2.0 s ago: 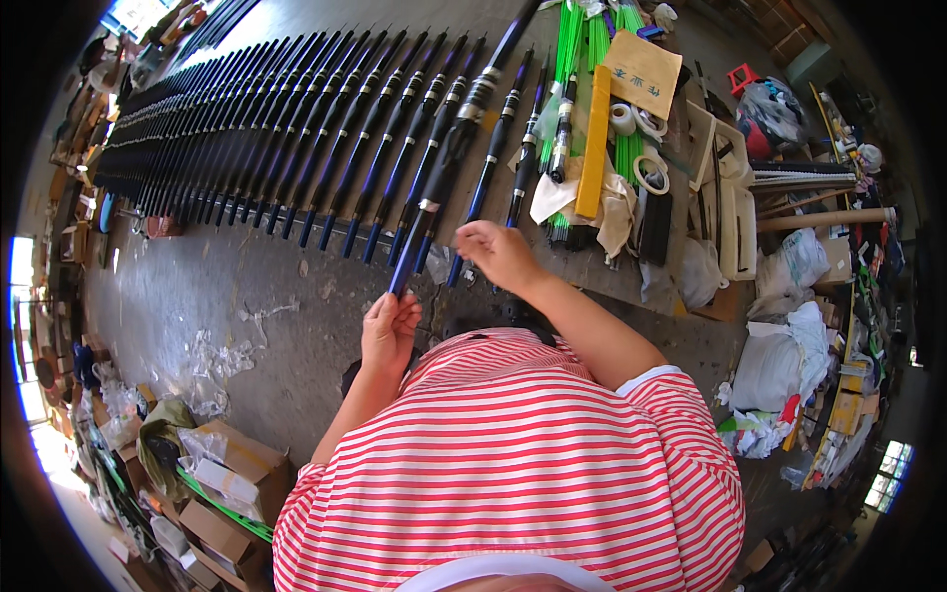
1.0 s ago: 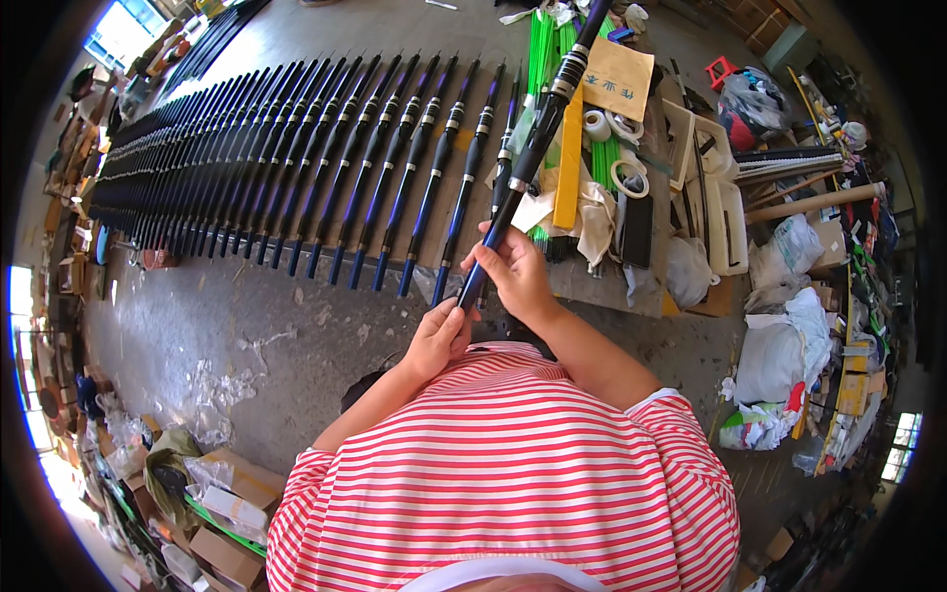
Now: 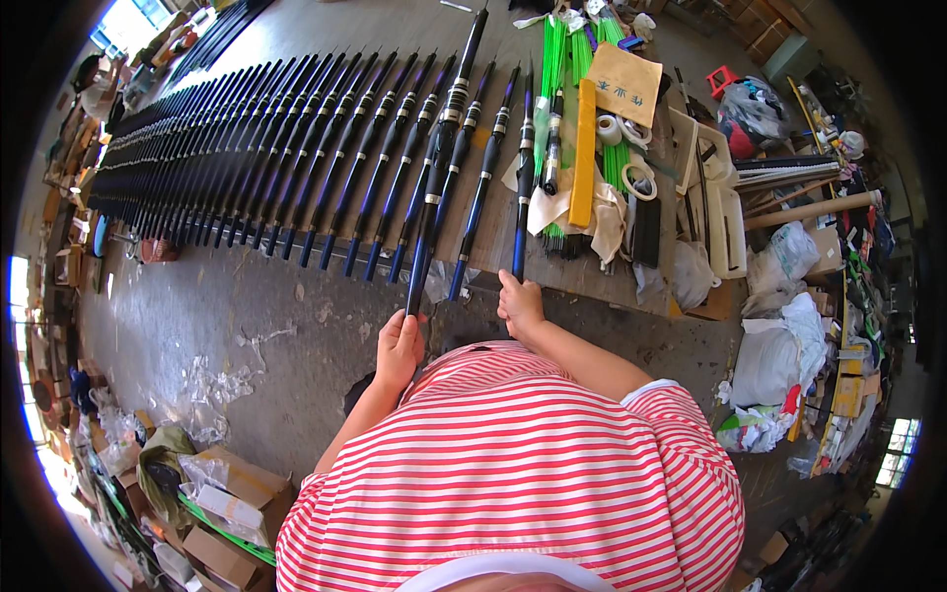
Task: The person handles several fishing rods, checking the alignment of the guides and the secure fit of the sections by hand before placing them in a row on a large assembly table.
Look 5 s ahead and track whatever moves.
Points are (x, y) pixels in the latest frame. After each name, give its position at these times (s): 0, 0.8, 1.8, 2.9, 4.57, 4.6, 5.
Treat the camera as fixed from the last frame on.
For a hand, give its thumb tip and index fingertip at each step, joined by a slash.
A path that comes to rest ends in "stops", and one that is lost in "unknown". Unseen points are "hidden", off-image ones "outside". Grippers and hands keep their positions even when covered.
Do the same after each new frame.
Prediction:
black and blue fishing rod: (440, 160) (517, 157) stops
black and blue fishing rod: (524, 175) (727, 209) (787, 260) (770, 262) (773, 286) (774, 285) (779, 323)
left hand: (412, 315)/(425, 319) (489, 266)/(492, 267) (500, 270)/(486, 249) (474, 265)/(460, 242) (441, 233)/(431, 215) (434, 219)/(426, 203) (428, 133)/(426, 135)
right hand: (503, 270)/(509, 286) (667, 322)/(653, 331) (697, 348)/(689, 362) (689, 365)/(667, 375) (679, 378)/(667, 382) (681, 380)/(669, 382) (674, 406)/(666, 409)

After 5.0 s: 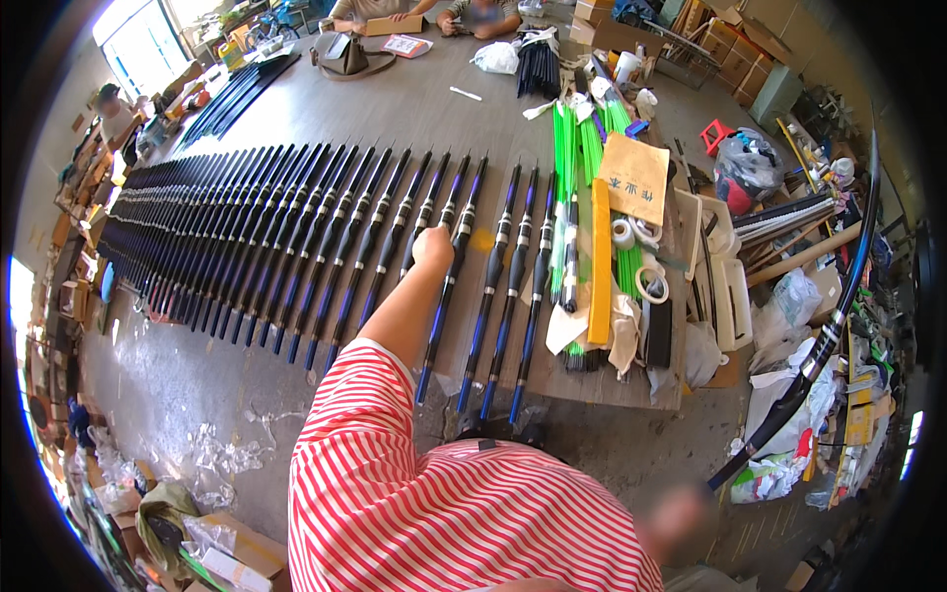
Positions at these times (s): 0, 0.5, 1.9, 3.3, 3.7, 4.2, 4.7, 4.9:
black and blue fishing rod: (783, 410) (786, 412) (776, 404) (765, 341) (766, 359) (771, 358) (760, 354) (754, 354)
black and blue fishing rod: (457, 256) (457, 256) (457, 256) (457, 256) (457, 256) (454, 257) (477, 259) (474, 257)
left hand: (443, 241)/(441, 243) (449, 234)/(447, 235) (472, 232)/(468, 243) (457, 364)/(444, 350) (477, 372)/(460, 352) (431, 367)/(418, 351) (448, 371)/(440, 356) (451, 369)/(442, 354)
right hand: (685, 495)/(678, 497) (674, 501)/(667, 510) (664, 501)/(655, 508) (704, 449)/(682, 465) (707, 459)/(685, 471) (711, 456)/(689, 472) (702, 458)/(681, 474) (696, 459)/(676, 475)

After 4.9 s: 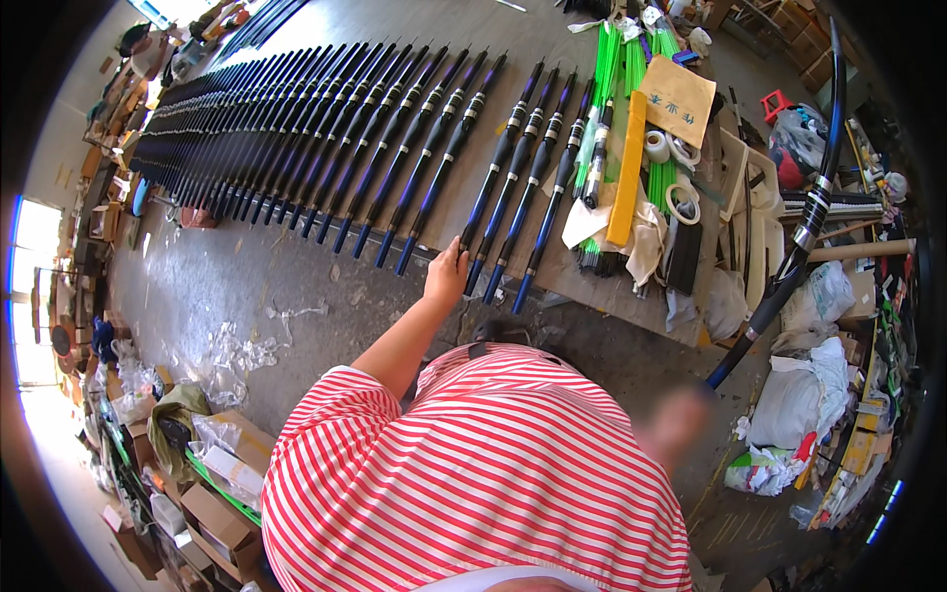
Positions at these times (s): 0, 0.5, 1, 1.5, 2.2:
black and blue fishing rod: (781, 292) (789, 247) (577, 114) (474, 137) (479, 140)
left hand: (465, 253)/(457, 238) (610, 323)/(628, 276) (583, 206)/(578, 217) (450, 208)/(443, 193) (430, 201)/(421, 191)
right hand: (704, 398)/(679, 413) (698, 366)/(656, 374) (575, 287)/(550, 322) (623, 382)/(618, 385) (598, 445)/(597, 455)

